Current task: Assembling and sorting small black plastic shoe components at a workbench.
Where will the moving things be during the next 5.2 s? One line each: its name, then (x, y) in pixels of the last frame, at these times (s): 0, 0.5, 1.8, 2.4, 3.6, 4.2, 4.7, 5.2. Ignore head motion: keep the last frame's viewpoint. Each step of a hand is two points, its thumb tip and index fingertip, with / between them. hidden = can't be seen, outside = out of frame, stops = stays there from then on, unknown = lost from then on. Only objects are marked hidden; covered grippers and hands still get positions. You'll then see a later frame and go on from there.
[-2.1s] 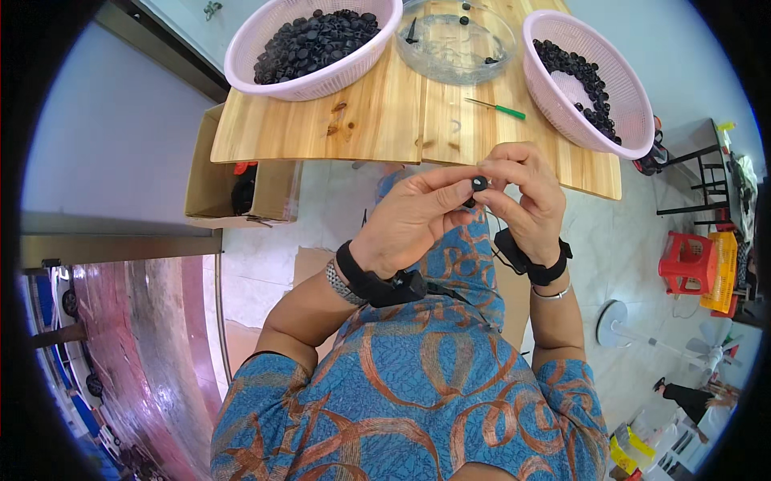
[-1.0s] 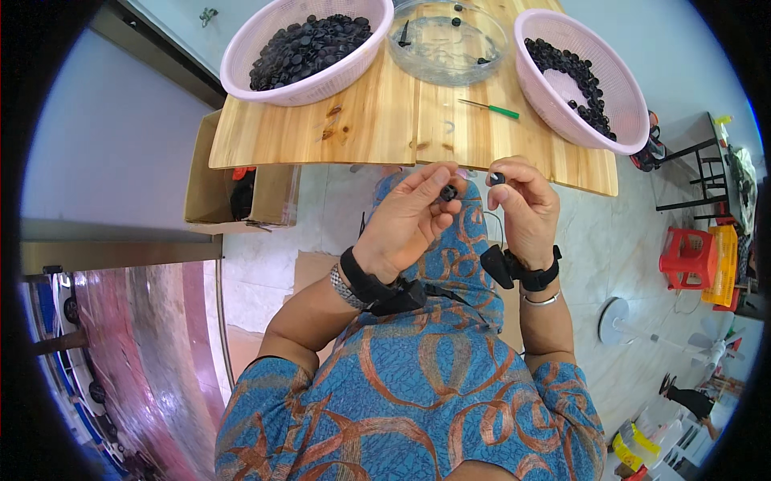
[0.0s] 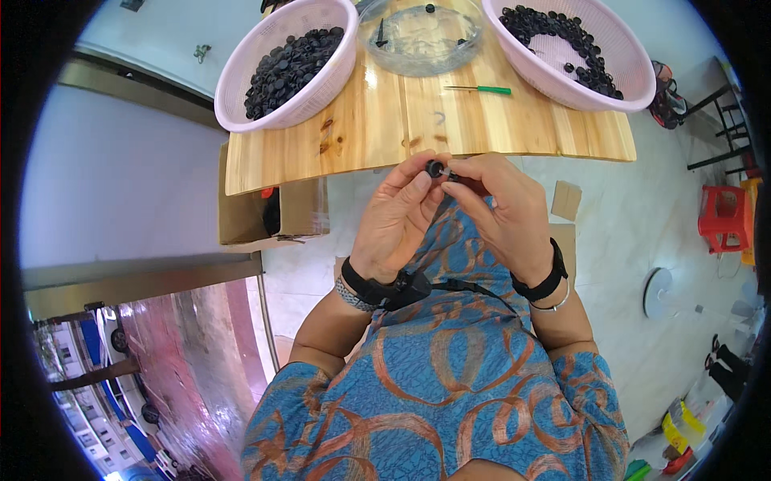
small black round insert with metal clip: (454, 178) (451, 176) (456, 184) (458, 185) (458, 215) (462, 215) (296, 83) hidden
black round plastic housing: (435, 168) (439, 171) (453, 184) (455, 186) (456, 216) (459, 218) (295, 85) hidden
left hand: (421, 177)/(429, 154) (425, 181)/(433, 155) (437, 192)/(444, 167) (444, 197)/(450, 172) (443, 217)/(446, 202) (444, 214)/(445, 213) (288, 92)/(298, 76) outside
right hand: (456, 188)/(460, 168) (456, 189)/(463, 173) (464, 201)/(477, 187) (470, 200)/(484, 195) (467, 239)/(471, 207) (462, 235)/(466, 206) (485, 180)/(487, 155) (486, 158)/(491, 145)

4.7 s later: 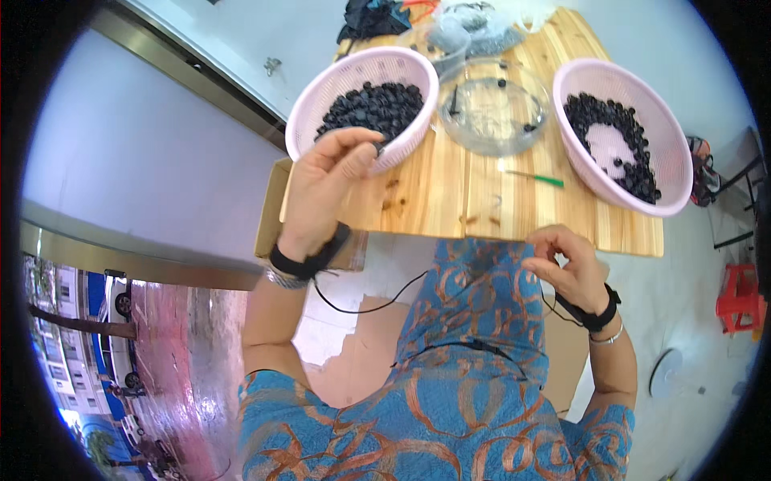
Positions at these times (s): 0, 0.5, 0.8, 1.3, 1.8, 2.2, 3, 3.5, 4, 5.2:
small black round insert: hidden hidden hidden hidden (447, 34) (418, 113) (447, 183) (446, 177) (453, 169) (489, 211)
tiny metal spring clip: hidden hidden hidden hidden hidden hidden hidden (471, 99) (479, 89) (495, 212)
left hand: (371, 154)/(380, 139) (399, 30)/(401, 26) (433, 53)/(433, 50) (438, 57)/(434, 53) (436, 33)/(450, 29) (400, 108)/(421, 98) (433, 186)/(440, 177) (434, 181)/(441, 172) (444, 175)/(449, 163) (483, 221)/(488, 200)
right hand: (527, 265)/(532, 243) (530, 244)/(536, 231) (529, 245)/(534, 233) (530, 246)/(537, 236) (532, 230)/(540, 218) (492, 121)/(503, 119) (475, 123)/(471, 118) (488, 100)/(480, 97) (487, 95)/(484, 90) (510, 219)/(513, 210)

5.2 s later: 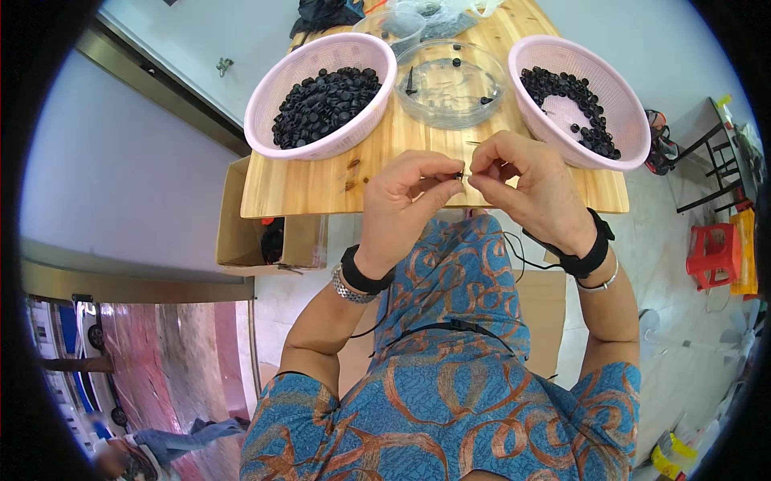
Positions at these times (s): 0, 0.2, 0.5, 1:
small black round insert: (459, 176) (469, 183) (474, 174) (533, 181)
tiny metal spring clip: (466, 176) (473, 178) (471, 173) (535, 179)
left hand: (454, 185)/(457, 165) (461, 190)/(465, 171) (460, 181)/(469, 166) (517, 177)/(525, 166)
right hand: (481, 180)/(484, 172) (484, 183)/(488, 170) (494, 181)/(496, 160) (534, 195)/(536, 173)

